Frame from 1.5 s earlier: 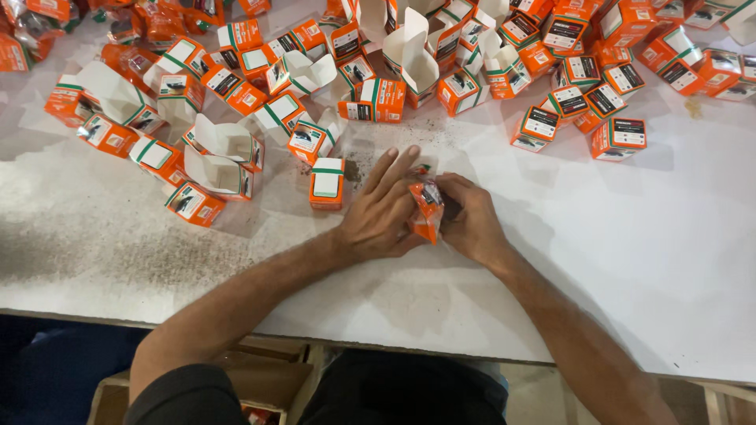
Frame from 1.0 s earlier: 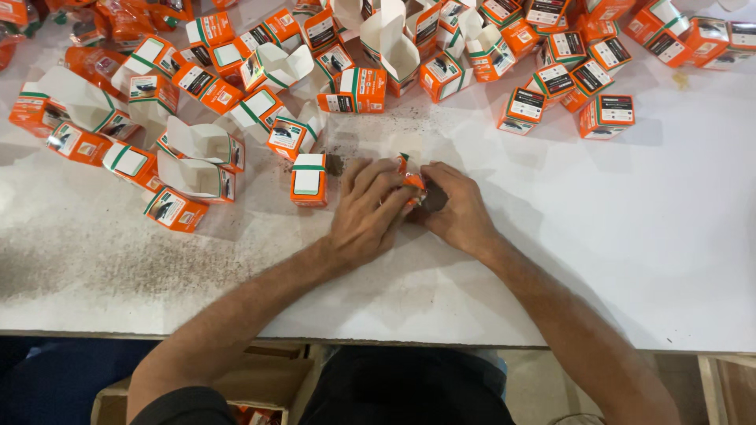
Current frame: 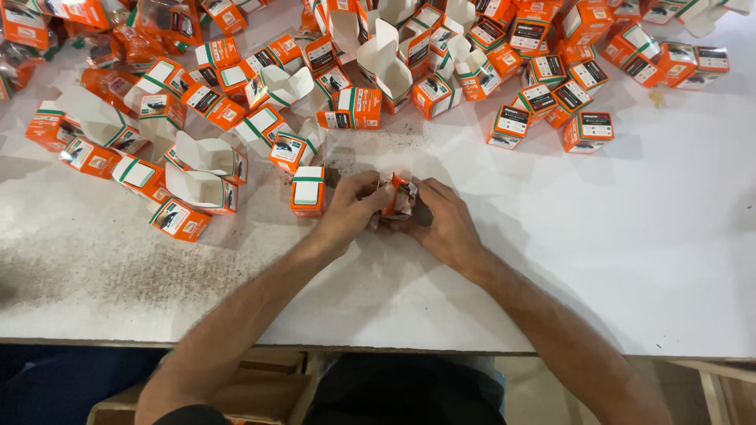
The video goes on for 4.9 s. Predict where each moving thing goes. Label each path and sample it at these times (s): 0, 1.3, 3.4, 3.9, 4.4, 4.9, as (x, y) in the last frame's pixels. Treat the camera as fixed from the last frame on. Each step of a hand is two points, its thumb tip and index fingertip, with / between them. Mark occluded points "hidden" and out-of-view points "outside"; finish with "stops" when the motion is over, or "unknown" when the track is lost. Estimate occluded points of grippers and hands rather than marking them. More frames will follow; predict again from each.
orange carton: (308, 191) (308, 191) (386, 167) (386, 178) (396, 196) (401, 201)
orange plastic packet: hidden hidden hidden hidden (383, 213) (394, 200)
left hand: (394, 187)/(394, 198) (394, 225)/(396, 198) unknown
right hand: (396, 228)/(407, 181) (410, 229)/(410, 204) (390, 203)/(395, 165) (391, 211)/(399, 169) (392, 229)/(393, 193) (405, 231)/(402, 186)

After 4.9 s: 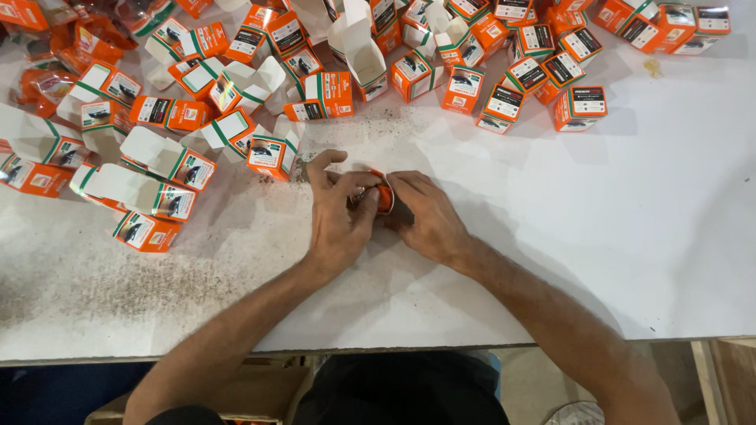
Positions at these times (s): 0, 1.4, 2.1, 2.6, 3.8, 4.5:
orange carton: (380, 197) (378, 196) (404, 174) hidden hidden hidden
orange carton: hidden hidden hidden hidden (386, 166) (406, 175)
left hand: (371, 195)/(364, 170) (377, 217)/(379, 193) (358, 217)/(357, 194) (357, 207)/(351, 180) unknown
right hand: (390, 224)/(384, 177) (392, 218)/(405, 186) (405, 193)/(407, 141) (484, 115)/(509, 66) (382, 189)/(398, 127) (404, 196)/(417, 146)

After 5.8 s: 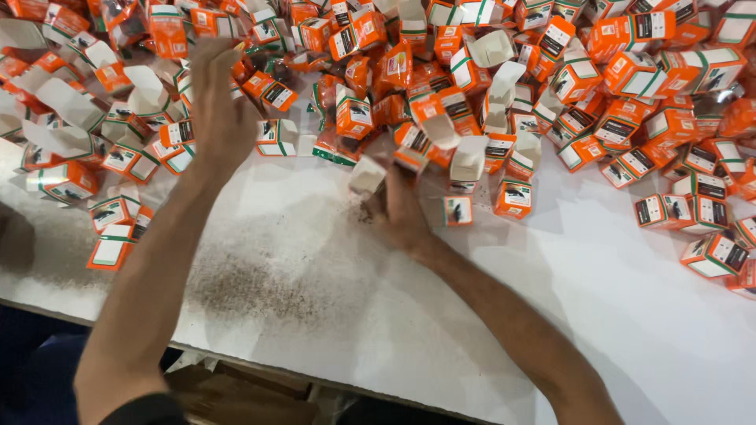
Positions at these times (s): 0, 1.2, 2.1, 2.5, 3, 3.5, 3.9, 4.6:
orange carton: (367, 178) (515, 240) (495, 277) (499, 272) (497, 267) (498, 283) (506, 283) (692, 278)
orange plastic packet: (338, 146) (338, 146) (453, 273) (445, 267) (440, 271) hidden hidden hidden
orange carton: hidden (555, 226) (555, 226) (555, 226) (555, 226) (555, 226) (555, 226) (571, 287)
left hand: (262, 85)/(242, 52) (336, 144)/(330, 100) (443, 288)/(466, 269) (448, 264)/(442, 235) (434, 264)/(444, 259) (448, 303)/(460, 281) (440, 303)/(452, 292) (382, 225)/(408, 185)
right hand: (360, 195)/(372, 158) (471, 232)/(500, 192) (463, 297)/(466, 258) (455, 300)/(469, 256) (453, 297)/(458, 260) (456, 303)/(472, 277) (458, 305)/(470, 270) (536, 304)/(601, 255)

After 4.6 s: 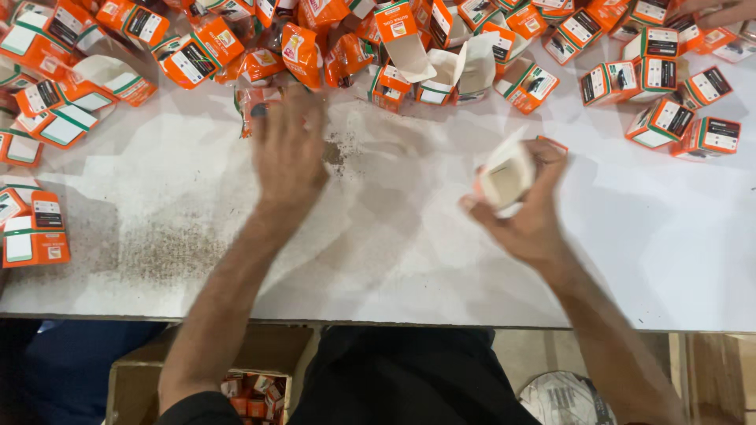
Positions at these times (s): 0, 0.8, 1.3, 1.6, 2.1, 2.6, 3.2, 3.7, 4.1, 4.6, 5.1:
orange carton: (506, 179) (413, 216) (408, 195) (407, 200) (412, 209) (422, 206) (549, 95) stops
orange plastic packet: (260, 110) (417, 213) (412, 200) (408, 202) hidden hidden hidden hidden hidden hidden hidden
orange carton: (389, 89) (389, 89) (389, 89) (389, 89) (389, 89) (389, 89) (407, 182) (408, 185) (406, 198) (400, 192) (393, 184)
orange plastic packet: (301, 56) (301, 56) (301, 56) (301, 56) (301, 56) (301, 56) (301, 56) (275, 69) (404, 195) (401, 189) (389, 182)
left hand: (316, 151)/(329, 102) (409, 223)/(415, 203) (407, 189)/(403, 172) (392, 197)/(402, 185) (406, 229)/(413, 203) (402, 223)/(403, 217) (376, 196)/(395, 155) (300, 86)/(276, 57) (392, 210)/(403, 187) (398, 194)/(394, 177) (389, 192)/(387, 180)
right hand: (472, 202)/(532, 140) (408, 232)/(417, 190) (409, 226)/(423, 183) (406, 227)/(411, 194) (417, 226)/(431, 200) (418, 219)/(440, 180) (411, 193)/(426, 147) (405, 210)/(419, 165) (413, 212)/(411, 170) (410, 217)/(411, 174) (403, 219)/(403, 173)

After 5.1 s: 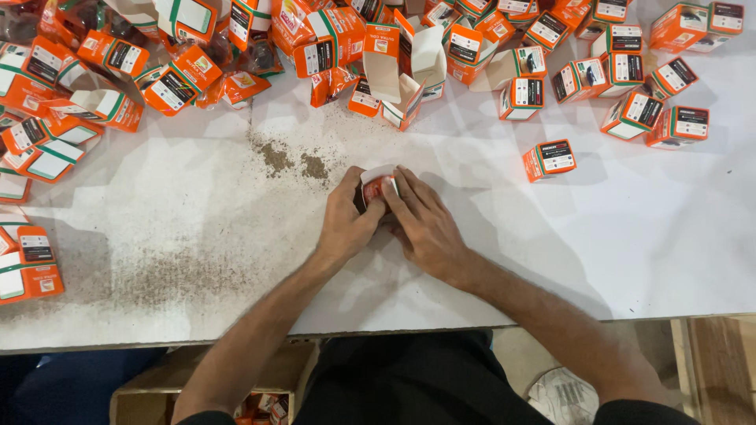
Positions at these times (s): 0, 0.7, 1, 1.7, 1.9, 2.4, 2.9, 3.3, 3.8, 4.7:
orange carton: (379, 191) (391, 204) (390, 197) (543, 123) stops
orange carton: (402, 103) (402, 103) (402, 103) (422, 132) (430, 169) (397, 189) (395, 200) (384, 194) (382, 189) (388, 195)
orange plastic packet: hidden (332, 84) (332, 84) (332, 84) (332, 84) (294, 90) (393, 210) (384, 192) (380, 188) hidden
orange carton: hidden hidden hidden hidden hidden (358, 159) (358, 159) (358, 148) (205, 166) (205, 166)
left hand: (377, 200)/(374, 188) (392, 220)/(393, 192) (390, 216)/(391, 203) (427, 145)/(431, 132) (395, 160)/(397, 148) (318, 93)/(298, 78) (389, 218)/(382, 203) (373, 197)/(372, 181) (378, 187)/(373, 181) (384, 211)/(388, 197)
right hand: (393, 225)/(387, 180) (401, 223)/(410, 195) (397, 221)/(410, 193) (414, 188)/(454, 134) (418, 186)/(444, 138) (397, 216)/(410, 167) (402, 220)/(404, 182) (400, 221)/(400, 177) (395, 215)/(388, 180) (398, 216)/(414, 188)

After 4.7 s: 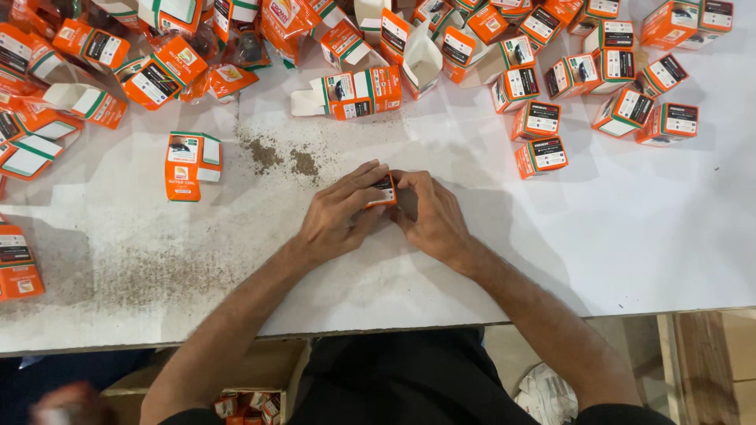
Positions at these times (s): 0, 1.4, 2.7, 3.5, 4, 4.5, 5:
orange carton: (332, 94) (370, 175) (373, 183) (381, 186) (381, 188) (388, 200) (517, 122)
orange plastic packet: (224, 81) (222, 73) (372, 184) (383, 184) hidden hidden hidden
orange carton: (378, 90) (378, 90) (378, 90) (378, 90) (378, 90) (378, 90) (399, 149)
left hand: (376, 208)/(380, 193) (231, 104)/(230, 53) (373, 175)/(357, 156) (372, 180)/(372, 172) (375, 208)/(379, 191) (374, 225)/(381, 202) (389, 141)/(382, 122)
right hand: (391, 213)/(407, 184) (377, 202)/(394, 146) (386, 212)/(393, 165) (386, 208)/(384, 184) (387, 208)/(396, 168) (389, 213)/(390, 158) (409, 176)/(420, 129)

